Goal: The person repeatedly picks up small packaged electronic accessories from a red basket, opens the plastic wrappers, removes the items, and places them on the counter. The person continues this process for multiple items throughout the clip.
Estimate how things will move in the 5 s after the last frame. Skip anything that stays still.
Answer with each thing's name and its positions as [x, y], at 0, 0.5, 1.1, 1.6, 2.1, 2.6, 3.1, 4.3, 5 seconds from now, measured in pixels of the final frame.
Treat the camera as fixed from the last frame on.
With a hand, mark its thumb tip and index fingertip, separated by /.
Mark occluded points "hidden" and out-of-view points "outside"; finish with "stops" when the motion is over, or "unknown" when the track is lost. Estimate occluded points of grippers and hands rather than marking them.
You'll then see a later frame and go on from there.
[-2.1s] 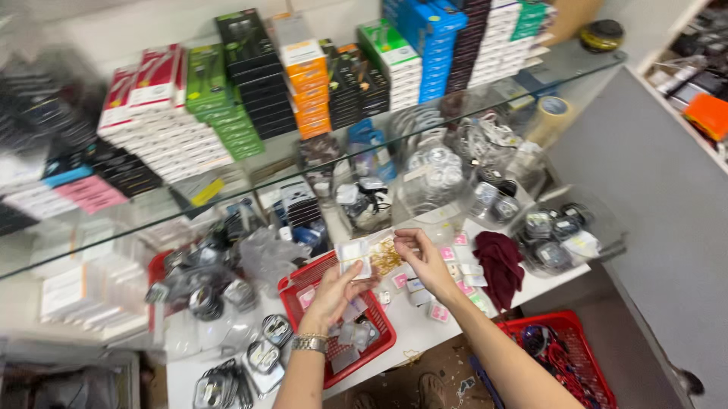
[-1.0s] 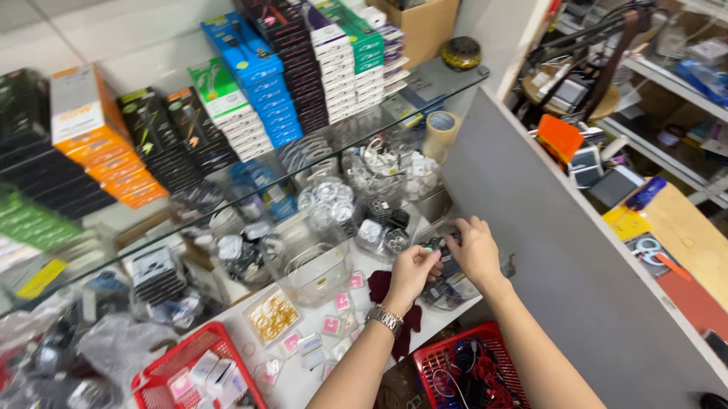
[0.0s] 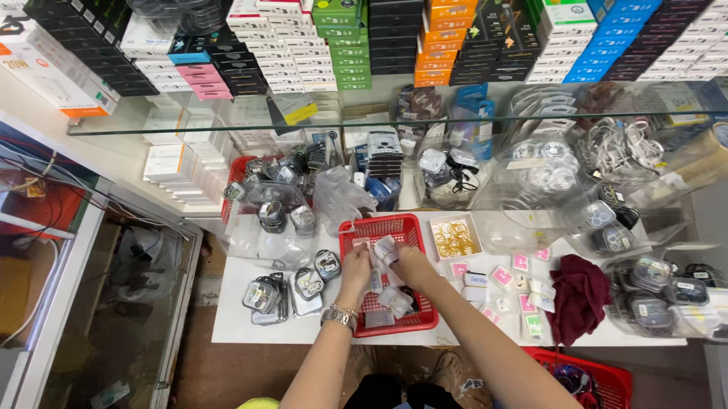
stack of small white packets: [386, 251] [376, 243] [401, 249] [413, 256] [418, 248] [439, 239] [432, 243] [440, 237] [427, 229]
left hand: [364, 252]/[369, 245] [374, 235]/[383, 231] [402, 253]/[414, 235] [412, 263]/[424, 244] [415, 253]/[430, 232] [419, 238]/[431, 230] [432, 245]/[427, 235] [428, 234]/[437, 229] [409, 227]/[418, 222]
right hand: [391, 266]/[395, 247] [379, 257]/[389, 235] [414, 250]/[418, 245] [433, 245]/[431, 246] [470, 278]/[465, 274] [437, 234]/[436, 216] [434, 239]/[428, 231] [448, 223]/[450, 212] [449, 229]/[436, 203]

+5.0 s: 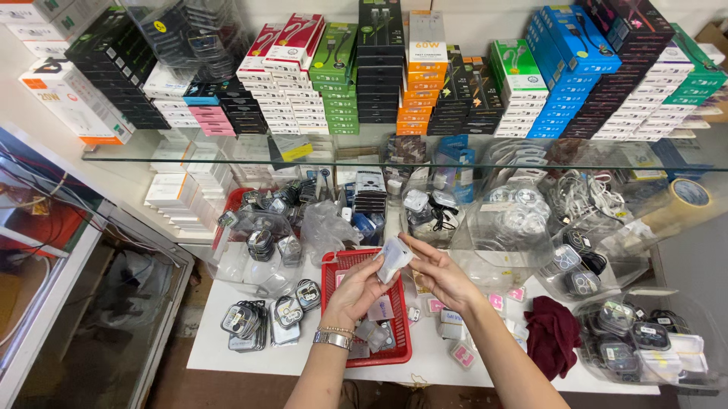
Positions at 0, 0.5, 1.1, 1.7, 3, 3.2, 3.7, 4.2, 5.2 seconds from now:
stack of small white packets: [394, 259] [393, 264] [353, 245] [272, 226] [251, 271] stops
bunch of small white labelled packets: hidden hidden hidden hidden hidden hidden [378, 272] [379, 260] [376, 253]
left hand: [378, 257]/[388, 253] [387, 261]/[390, 253] [342, 248]/[349, 245] [209, 251]/[213, 245] [354, 305]/[356, 301] [353, 305]/[353, 301] [382, 283]/[378, 272] [385, 274]/[379, 267] [382, 266]/[374, 260]
right hand: [414, 260]/[404, 237] [392, 267]/[388, 251] [398, 253]/[398, 233] [280, 225]/[281, 213] [400, 265]/[395, 266] [411, 272]/[406, 273] [385, 273]/[381, 269] [389, 268]/[393, 264] [387, 264]/[389, 257]

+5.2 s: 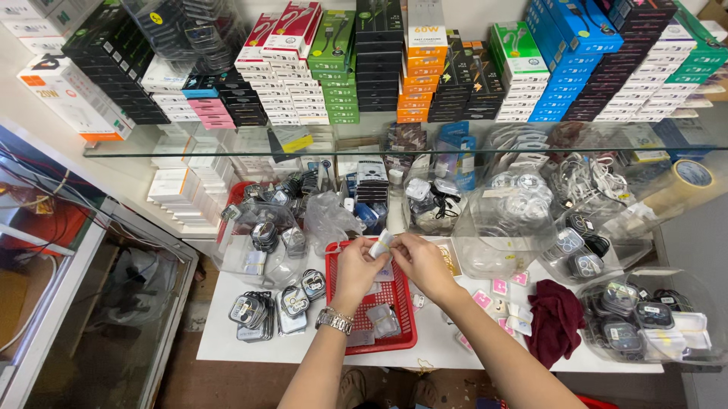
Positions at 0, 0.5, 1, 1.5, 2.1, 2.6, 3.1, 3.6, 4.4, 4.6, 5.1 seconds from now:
bunch of small white labelled packets: [381, 243] [378, 242] [390, 245] [383, 250] [384, 254] [387, 252] [386, 246] [395, 253] [378, 235] [377, 235] [365, 230]
left hand: [387, 255]/[379, 250] [383, 253]/[378, 240] [388, 256]/[385, 245] [384, 253]/[391, 248] [386, 250]/[396, 252] [399, 252]/[400, 248] [400, 248]/[401, 244] [404, 268]/[403, 245] [374, 241]/[380, 239] [372, 241]/[379, 238] [362, 237]/[367, 234]
right hand: [392, 253]/[395, 247] [392, 252]/[393, 251] [413, 227]/[412, 230] [455, 302]/[458, 304] [429, 264]/[430, 258] [421, 253]/[424, 252] [427, 233]/[418, 242] [398, 262]/[384, 243] [417, 256]/[419, 265] [444, 230]/[441, 252] [413, 253]/[417, 259]

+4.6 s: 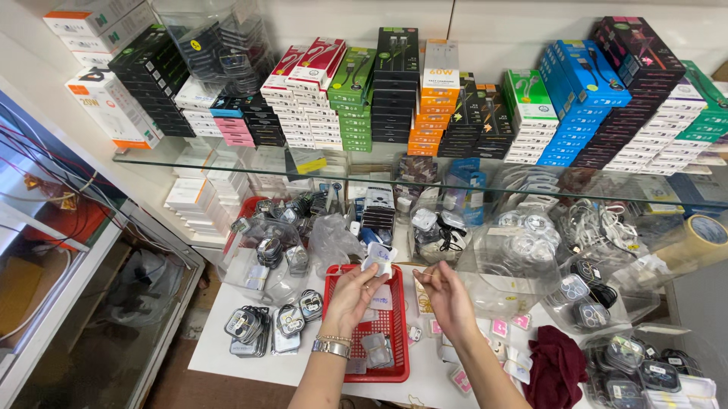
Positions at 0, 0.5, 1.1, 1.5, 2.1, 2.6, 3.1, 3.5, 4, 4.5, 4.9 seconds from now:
bunch of small white labelled packets: [379, 260] [367, 254] [383, 265] [376, 278] [263, 255] hidden hidden hidden hidden hidden hidden
bunch of small clear and white packets: hidden hidden hidden hidden hidden hidden [379, 347] [376, 335] [377, 291] [361, 292] [363, 283]
left hand: [373, 265]/[380, 263] [364, 261]/[369, 258] [379, 273]/[380, 258] [374, 287]/[366, 263] [223, 251]/[227, 243] [245, 246]/[250, 238] [360, 292]/[364, 289] [348, 310]/[352, 304] [370, 299]/[373, 290] [343, 280]/[363, 264] [346, 270]/[365, 255]
right hand: [444, 261]/[440, 283] [411, 281]/[415, 288] [406, 269]/[399, 249] [394, 254]/[394, 253] [269, 254]/[270, 241] [266, 237]/[264, 232] [375, 329]/[376, 321] [373, 341]/[375, 327] [384, 289]/[377, 280] [387, 277]/[382, 274] [384, 275]/[384, 272]

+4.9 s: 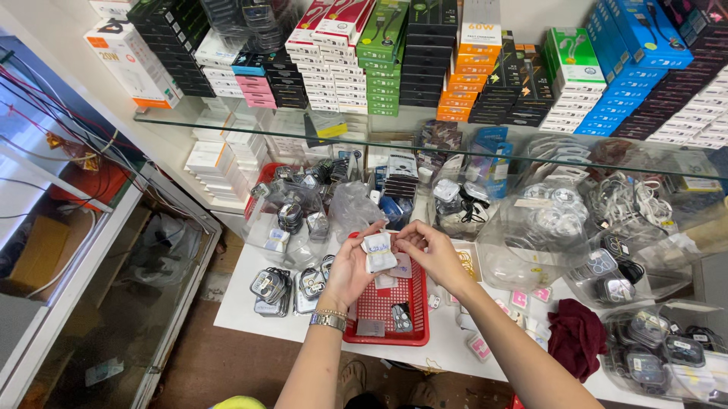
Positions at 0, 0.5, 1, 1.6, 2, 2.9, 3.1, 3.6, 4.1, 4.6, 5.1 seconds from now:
bunch of small clear and white packets: [379, 251] [395, 259] [288, 215] [278, 232] [272, 242] stops
small translucent grey packet: [371, 328] [371, 328] [371, 328] [371, 328] [371, 328] [371, 328] [368, 309] [362, 266] [343, 264] [341, 266] [338, 256]
black button battery card: [402, 317] [402, 317] [402, 317] [402, 317] [402, 317] [402, 317] [402, 317] [402, 317] [391, 304] [380, 290] [369, 250]
left hand: [362, 238]/[382, 223] [397, 260]/[393, 240] [244, 221]/[247, 215] [300, 219]/[308, 217] [349, 253]/[354, 254] [341, 269]/[347, 267] [342, 270]/[349, 268] [359, 270]/[360, 262] [346, 266]/[344, 255] [355, 264]/[358, 263] [358, 255]/[357, 256]
right hand: [401, 244]/[401, 240] [397, 252]/[393, 237] [294, 211]/[293, 200] [320, 196]/[320, 197] [377, 316]/[387, 320] [373, 331]/[369, 303] [374, 323]/[374, 299] [387, 278]/[384, 271] [393, 325]/[392, 291] [387, 291]/[390, 286] [397, 262]/[394, 258]

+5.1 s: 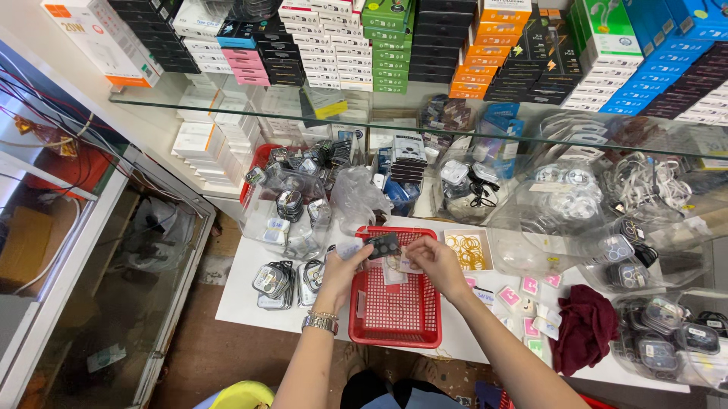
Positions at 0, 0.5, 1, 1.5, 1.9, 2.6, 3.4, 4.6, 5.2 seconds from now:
small translucent grey packet: [348, 250] [356, 243] [372, 241] [386, 240] [365, 230] [381, 242] [378, 234] hidden hidden
black button battery card: [383, 244] [396, 240] [434, 240] [439, 233] [428, 230] [431, 223] [416, 223] hidden hidden
white packet with blue writing: [409, 264] [409, 264] [409, 264] [413, 234] [397, 228] [411, 257] [411, 250] [381, 255] [344, 252]
left hand: [370, 250]/[369, 250] [376, 243]/[377, 246] [408, 259]/[395, 261] [408, 242]/[406, 245] [393, 230]/[390, 230] [408, 254]/[405, 249] [401, 234]/[405, 234] [379, 221]/[396, 227] [346, 236]/[355, 239]
right hand: [412, 256]/[408, 251] [397, 244]/[395, 237] [438, 243]/[437, 245] [438, 241]/[448, 206] [432, 238]/[428, 225] [436, 224]/[426, 207] [428, 222]/[427, 215] [384, 234]/[381, 218] [386, 279]/[406, 258]

